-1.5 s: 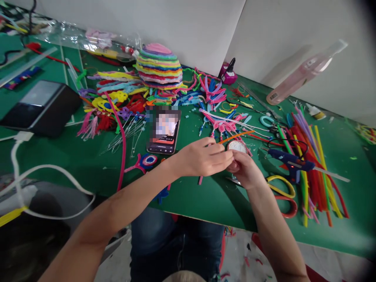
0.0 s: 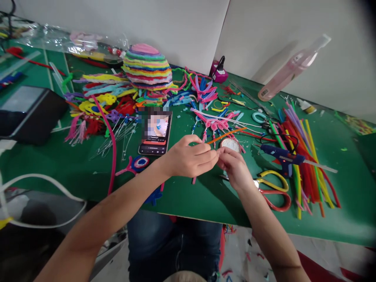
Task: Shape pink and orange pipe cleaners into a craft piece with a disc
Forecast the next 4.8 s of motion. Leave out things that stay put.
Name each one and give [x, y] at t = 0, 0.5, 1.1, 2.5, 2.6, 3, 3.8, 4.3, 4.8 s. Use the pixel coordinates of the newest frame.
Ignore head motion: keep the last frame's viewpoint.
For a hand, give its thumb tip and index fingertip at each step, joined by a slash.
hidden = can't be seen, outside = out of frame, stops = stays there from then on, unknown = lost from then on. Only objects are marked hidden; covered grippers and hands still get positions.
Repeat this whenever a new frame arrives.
pink pipe cleaner: hidden hidden hidden [216, 153] [216, 153] [213, 151] [212, 151] [215, 156] [208, 162]
left hand: [214, 156]/[217, 160] [213, 163]/[217, 166] [212, 168]/[217, 174] [216, 151]/[214, 153] [218, 149]/[212, 153] [216, 148]/[210, 154] [213, 138]/[214, 153] [210, 144]/[206, 150] [211, 144]/[205, 151]
right hand: [217, 154]/[217, 157] [216, 159]/[219, 162] [216, 161]/[220, 164] [221, 153]/[217, 154] [221, 154]/[218, 154] [218, 153]/[214, 152] [220, 150]/[217, 152] [215, 149]/[208, 159] [205, 159]/[203, 169]

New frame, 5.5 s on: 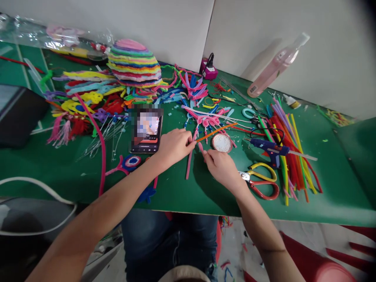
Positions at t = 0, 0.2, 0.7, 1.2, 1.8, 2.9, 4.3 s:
pink pipe cleaner: [202, 151] [208, 163] stops
pink pipe cleaner: [190, 156] [181, 157] [193, 148] [202, 143] [203, 143] [203, 155] [206, 140]
orange pipe cleaner: [217, 131] [214, 128] [191, 133] stops
left hand: [195, 142]/[189, 146] [193, 137]/[189, 141] [197, 136]/[195, 131] [198, 136]/[197, 147] [201, 145]/[197, 149] [205, 144]/[201, 151] [205, 137]/[204, 138]
right hand: [205, 152]/[207, 164] [213, 144]/[215, 154] [190, 159]/[194, 154] [206, 147]/[203, 144] [208, 146]/[206, 145] [202, 154]/[204, 154] [207, 145]/[204, 141]

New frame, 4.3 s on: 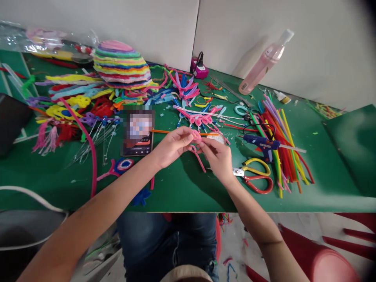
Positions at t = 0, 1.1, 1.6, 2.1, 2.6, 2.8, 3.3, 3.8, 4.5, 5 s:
pink pipe cleaner: [197, 138] [198, 149] [195, 147] [196, 148] [203, 147] [201, 148] [195, 150] [194, 148] [193, 144] [194, 140]
left hand: [196, 136]/[195, 136] [193, 145]/[194, 149] [186, 139]/[196, 138] [195, 140]/[191, 153] [193, 149]/[202, 151] [192, 151]/[195, 158] [199, 146]/[196, 155] [193, 146]/[197, 150] [194, 137]/[194, 145] [191, 128]/[192, 138]
right hand: [200, 143]/[196, 139] [195, 150]/[198, 149] [199, 146]/[201, 147] [198, 149]/[198, 150] [202, 144]/[205, 147] [199, 149]/[204, 153] [199, 150]/[197, 151] [198, 146]/[200, 150] [203, 147]/[200, 149] [196, 149]/[196, 152]

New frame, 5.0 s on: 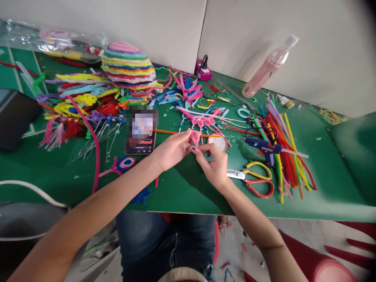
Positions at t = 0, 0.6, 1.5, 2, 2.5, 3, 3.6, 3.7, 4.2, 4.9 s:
pink pipe cleaner: [196, 141] [193, 144] [196, 143] [197, 142] [197, 142] [196, 141] [194, 143] [194, 144] [192, 161] [190, 161]
left hand: [194, 129]/[194, 139] [192, 128]/[193, 142] [194, 131]/[195, 142] [195, 131]/[196, 139] [194, 133]/[193, 140] [192, 134]/[190, 138] [193, 134]/[191, 138] [194, 134]/[191, 138] [192, 147]/[189, 150] [181, 173]/[192, 164]
right hand: [197, 150]/[198, 153] [196, 152]/[197, 156] [198, 149]/[199, 153] [199, 148]/[201, 152] [200, 148]/[201, 153] [196, 148]/[197, 151] [195, 148]/[193, 154] [195, 148]/[194, 154] [226, 131]/[213, 133] [198, 173]/[193, 169]

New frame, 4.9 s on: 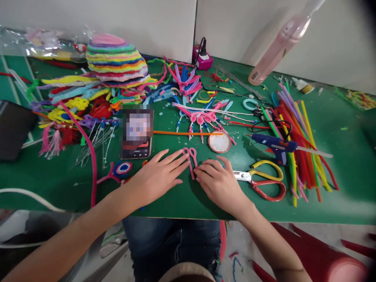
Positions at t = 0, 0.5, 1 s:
left hand: [181, 176]/[192, 166] [129, 147]/[138, 138] [126, 152]/[138, 136]
right hand: [198, 176]/[193, 172] [219, 139]/[214, 137] [214, 139]/[211, 130]

